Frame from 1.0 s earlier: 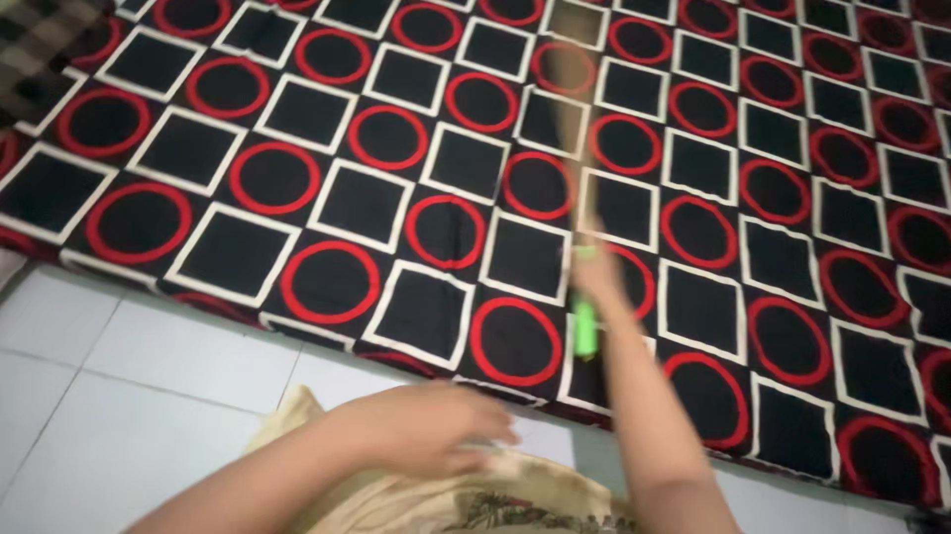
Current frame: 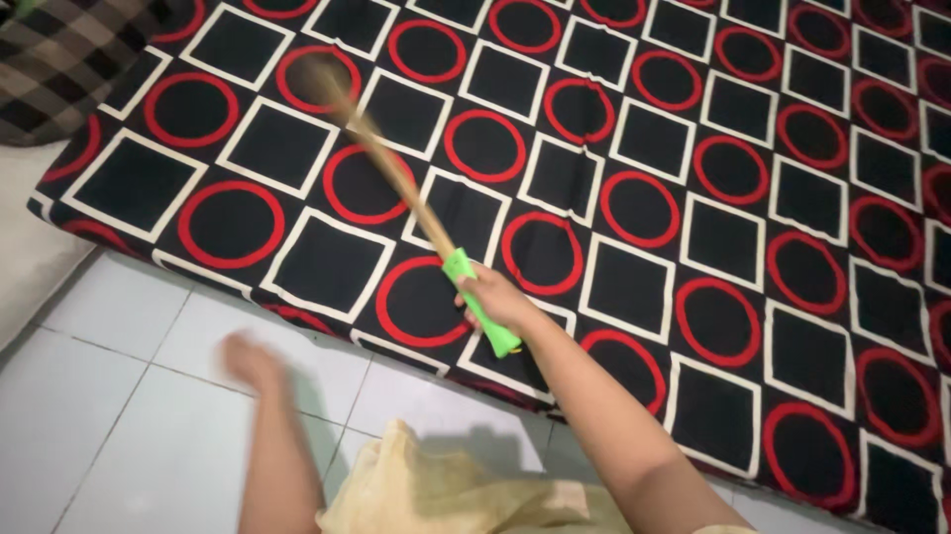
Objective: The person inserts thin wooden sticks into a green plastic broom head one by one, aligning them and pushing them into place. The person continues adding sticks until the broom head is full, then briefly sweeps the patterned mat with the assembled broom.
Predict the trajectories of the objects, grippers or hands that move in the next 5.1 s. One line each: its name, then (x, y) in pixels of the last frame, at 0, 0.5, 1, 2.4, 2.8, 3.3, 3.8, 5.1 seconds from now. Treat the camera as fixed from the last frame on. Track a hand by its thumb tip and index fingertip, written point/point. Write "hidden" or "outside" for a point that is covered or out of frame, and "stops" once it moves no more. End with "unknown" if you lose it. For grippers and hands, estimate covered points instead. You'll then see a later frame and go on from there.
stick broom with green handle: (407, 196) (699, 148) (432, 16) (663, 26) outside outside outside (717, 347)
left hand: (242, 313)/(245, 312) (203, 188)/(130, 185) (175, 196)/(111, 186) (372, 2)/outside outside (339, 23)/outside (343, 11)/outside (394, 75)/(392, 35)
right hand: (467, 285)/(460, 283) (618, 196)/(630, 193) (400, 145)/(412, 129) (572, 46)/(592, 54) outside outside (488, 15)/(487, 8) (567, 359)/(578, 364)

